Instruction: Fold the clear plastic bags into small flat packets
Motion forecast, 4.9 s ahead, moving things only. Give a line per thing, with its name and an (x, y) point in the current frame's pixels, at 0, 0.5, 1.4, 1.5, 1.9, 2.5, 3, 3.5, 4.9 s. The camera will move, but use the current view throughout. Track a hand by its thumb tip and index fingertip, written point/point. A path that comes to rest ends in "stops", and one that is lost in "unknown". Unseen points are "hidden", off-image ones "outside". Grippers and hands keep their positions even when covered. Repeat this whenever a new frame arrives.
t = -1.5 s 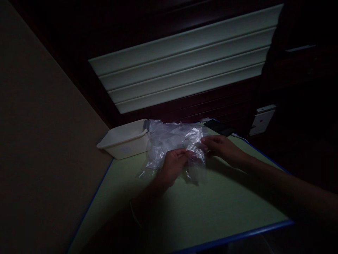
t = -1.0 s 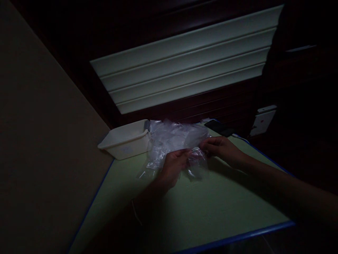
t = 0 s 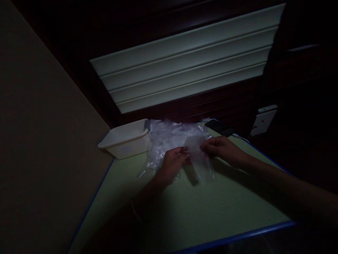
small clear plastic bag: (199, 157) (199, 159) (200, 162) (200, 162) (200, 163) (201, 163) (201, 160) (201, 157) (196, 154)
left hand: (193, 153)/(193, 150) (201, 159)/(194, 148) (191, 152)/(191, 153) (190, 151)/(190, 152) (192, 153)/(192, 155) (192, 152)/(192, 153) (190, 153)/(191, 149) (187, 149)/(190, 144) (193, 152)/(191, 152)
right hand: (200, 147)/(203, 154) (200, 151)/(202, 157) (199, 150)/(205, 157) (200, 149)/(205, 157) (199, 148)/(202, 155) (202, 150)/(197, 147) (203, 148)/(199, 146) (204, 146)/(200, 145) (198, 149)/(199, 152)

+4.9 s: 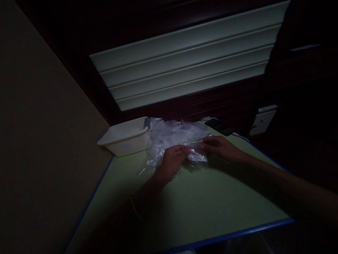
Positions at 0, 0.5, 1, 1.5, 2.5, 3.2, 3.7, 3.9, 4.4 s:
right hand: (198, 147)/(199, 150) (203, 138)/(200, 141) (201, 142)/(200, 146) (203, 139)/(202, 142) (202, 143)/(203, 151) (202, 142)/(202, 147) (201, 146)/(201, 152) (201, 146)/(202, 152) (202, 146)/(202, 150)

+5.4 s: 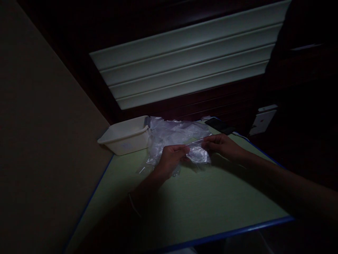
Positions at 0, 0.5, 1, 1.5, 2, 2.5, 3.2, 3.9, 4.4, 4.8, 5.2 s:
right hand: (201, 145)/(201, 149) (203, 144)/(199, 141) (204, 144)/(201, 143) (208, 144)/(201, 146) (209, 147)/(199, 147) (201, 145)/(201, 150) (199, 147)/(200, 151) (200, 144)/(198, 146) (201, 146)/(197, 144) (203, 144)/(200, 142) (204, 144)/(199, 145)

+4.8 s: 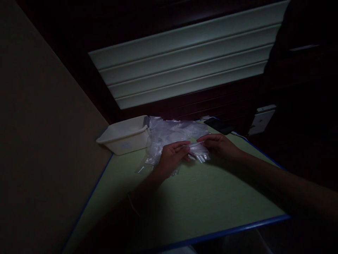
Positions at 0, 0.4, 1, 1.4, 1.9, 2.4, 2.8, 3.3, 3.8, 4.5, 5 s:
small clear plastic bag: (198, 151) (197, 151) (195, 151) (195, 151) (195, 150) (194, 150) stops
left hand: (191, 148)/(191, 143) (192, 147)/(190, 145) (191, 150)/(189, 146) (191, 147)/(190, 144) (189, 147)/(190, 148) (191, 148)/(191, 150) (191, 147)/(191, 148) (189, 144)/(192, 147) (192, 148)/(191, 148) (195, 154)/(192, 145) (194, 153)/(191, 145)
right hand: (202, 143)/(199, 142) (202, 144)/(198, 145) (198, 146)/(197, 150) (198, 146)/(195, 149) (199, 143)/(198, 149) (199, 145)/(199, 150) (200, 145)/(195, 143) (202, 144)/(196, 145) (198, 146)/(195, 148) (198, 145)/(198, 152) (197, 150)/(193, 148)

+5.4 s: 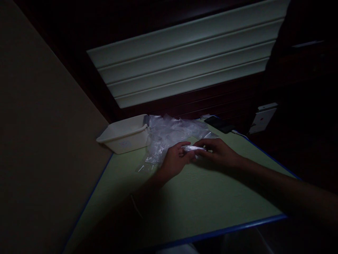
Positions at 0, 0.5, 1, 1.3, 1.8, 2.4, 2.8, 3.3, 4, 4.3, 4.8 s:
left hand: (196, 152)/(192, 144) (196, 151)/(196, 152) (196, 151)/(196, 154) (197, 151)/(195, 154) (191, 147)/(190, 150) (189, 144)/(189, 147) (189, 143)/(189, 144) (189, 144)/(189, 143) (193, 149)/(195, 149) (193, 149)/(192, 147) (193, 148)/(192, 147)
right hand: (196, 151)/(192, 150) (197, 151)/(193, 150) (196, 151)/(193, 152) (197, 150)/(196, 153) (196, 149)/(196, 155) (197, 146)/(193, 147) (197, 145)/(192, 145) (199, 143)/(194, 139) (205, 147)/(195, 148) (200, 145)/(193, 141) (197, 147)/(196, 151)

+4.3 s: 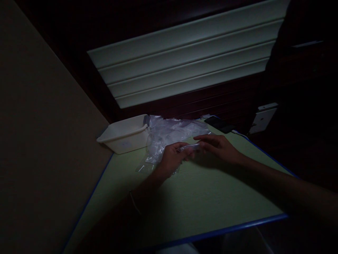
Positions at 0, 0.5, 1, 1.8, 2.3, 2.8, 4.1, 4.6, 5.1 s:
small clear plastic bag: (191, 147) (191, 147) (190, 148) (193, 147) (192, 144) (193, 146) (136, 135) stops
left hand: (193, 148)/(192, 147) (193, 148)/(192, 147) (193, 148)/(194, 147) (189, 146)/(189, 146) (185, 142)/(185, 140) (188, 146)/(189, 147) (134, 129)/(133, 131) (137, 126)/(135, 127) (139, 125)/(137, 126)
right hand: (200, 144)/(194, 141) (197, 147)/(196, 151) (197, 148)/(196, 152) (199, 144)/(201, 152) (200, 142)/(201, 150) (199, 143)/(200, 151) (197, 148)/(200, 161) stops

